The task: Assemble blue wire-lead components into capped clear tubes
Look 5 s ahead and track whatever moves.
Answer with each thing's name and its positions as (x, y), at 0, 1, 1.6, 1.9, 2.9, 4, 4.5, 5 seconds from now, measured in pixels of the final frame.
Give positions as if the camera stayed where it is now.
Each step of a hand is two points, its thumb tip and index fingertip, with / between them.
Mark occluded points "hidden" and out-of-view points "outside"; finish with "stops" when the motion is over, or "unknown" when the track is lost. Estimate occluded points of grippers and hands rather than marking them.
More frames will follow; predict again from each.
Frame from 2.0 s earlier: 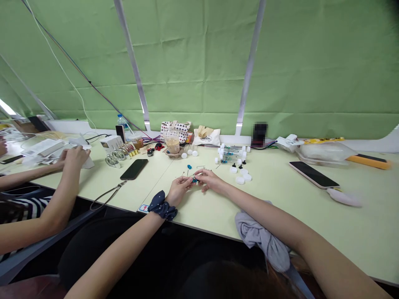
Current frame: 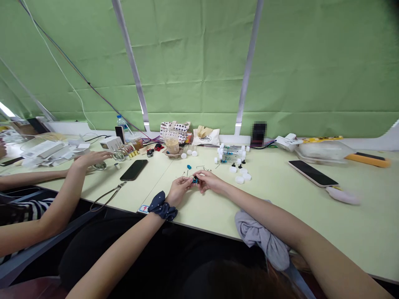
blue wire-lead component: (196, 181) (196, 181) (197, 186) (196, 184) (187, 181) (187, 181) (193, 167) (192, 164)
clear tube with white base: hidden hidden hidden hidden (199, 158) (168, 168) (179, 174) (184, 175)
left hand: (192, 178)/(192, 180) (192, 179)/(192, 180) (196, 181)/(194, 185) (195, 179)/(194, 183) (191, 177)/(188, 179) (175, 163)/(172, 166) (186, 175)/(182, 173) (190, 175)/(187, 174)
right hand: (195, 175)/(194, 176) (194, 174)/(194, 177) (193, 177)/(193, 169) (197, 168)/(197, 169) (199, 157)/(199, 154) (184, 172)/(188, 168) (195, 155)/(195, 157) (192, 157)/(188, 160)

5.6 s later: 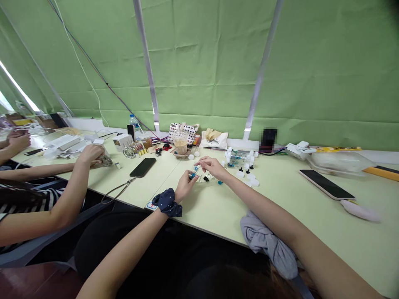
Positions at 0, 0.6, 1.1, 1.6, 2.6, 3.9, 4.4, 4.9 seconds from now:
blue wire-lead component: (193, 175) (194, 177) (192, 177) (192, 178) (196, 178) (199, 180) stops
clear tube with white base: (193, 174) (196, 174) (193, 174) (194, 174) (196, 174) (200, 177) stops
white tube cap: hidden hidden (219, 162) (204, 165) (198, 161) (207, 162) (210, 166) (212, 168)
left hand: (198, 176)/(194, 175) (201, 178)/(199, 175) (198, 177)/(195, 174) (198, 178)/(195, 173) (202, 180)/(200, 175) (204, 182)/(204, 176) (205, 188)/(200, 177) (204, 183)/(198, 179)
right hand: (199, 162)/(196, 166) (202, 167)/(201, 164) (219, 165)/(218, 165) (206, 170)/(204, 167) (196, 164)/(198, 163) (207, 160)/(211, 159) (205, 167)/(207, 168) (203, 170)/(209, 168)

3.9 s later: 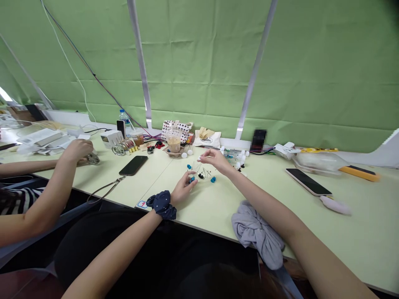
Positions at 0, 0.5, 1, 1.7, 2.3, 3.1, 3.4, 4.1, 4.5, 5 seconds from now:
blue wire-lead component: (192, 179) (193, 181) (191, 179) (191, 181) (190, 180) hidden hidden (203, 157) stops
clear tube with white base: (193, 175) (195, 178) (194, 177) (193, 178) (193, 178) (207, 156) (206, 156) (202, 157) stops
white tube cap: (200, 160) (203, 165) (205, 166) (204, 167) (204, 170) hidden hidden hidden hidden (197, 155)
clear tube with white end: (184, 154) (184, 154) (184, 154) (184, 154) (184, 154) (184, 154) (184, 154) (183, 156) (180, 161) (180, 164)
left hand: (197, 180)/(197, 174) (197, 187)/(193, 175) (197, 181)/(191, 178) (196, 182)/(189, 179) (196, 181)/(189, 178) (191, 179)/(187, 173) (190, 178)/(186, 173) (184, 179)/(182, 173) stops
right hand: (200, 159)/(204, 158) (198, 165)/(200, 166) (197, 169)/(202, 167) (196, 169)/(200, 168) (195, 177)/(196, 171) (207, 154)/(209, 154) (193, 157)/(191, 152) (184, 158)/(185, 153) (181, 161)/(183, 161) (195, 176)/(196, 173)

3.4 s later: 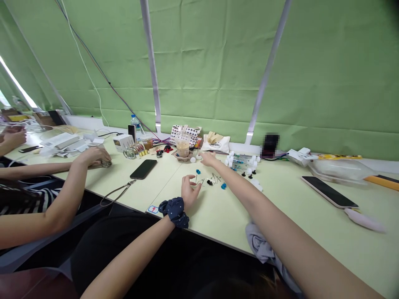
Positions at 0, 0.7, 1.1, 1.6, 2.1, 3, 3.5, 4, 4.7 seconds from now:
black plastic component: (209, 183) (209, 183) (209, 183) (209, 183) (201, 177) (187, 177) (190, 179) stops
clear tube with white end: (193, 159) (192, 160) (189, 165) (190, 168) stops
left hand: (200, 183)/(196, 178) (194, 184)/(193, 178) (193, 184)/(191, 178) (193, 185)/(193, 177) (201, 179)/(202, 178) (190, 178)/(188, 175) (193, 179)/(192, 176) stops
right hand: (202, 161)/(200, 156) (193, 162)/(194, 157) (191, 165)/(192, 165) (205, 180)/(206, 178) (202, 182)/(198, 178) (200, 178)/(197, 173) (205, 181)/(201, 178) (207, 177)/(201, 175) (209, 179)/(203, 176)

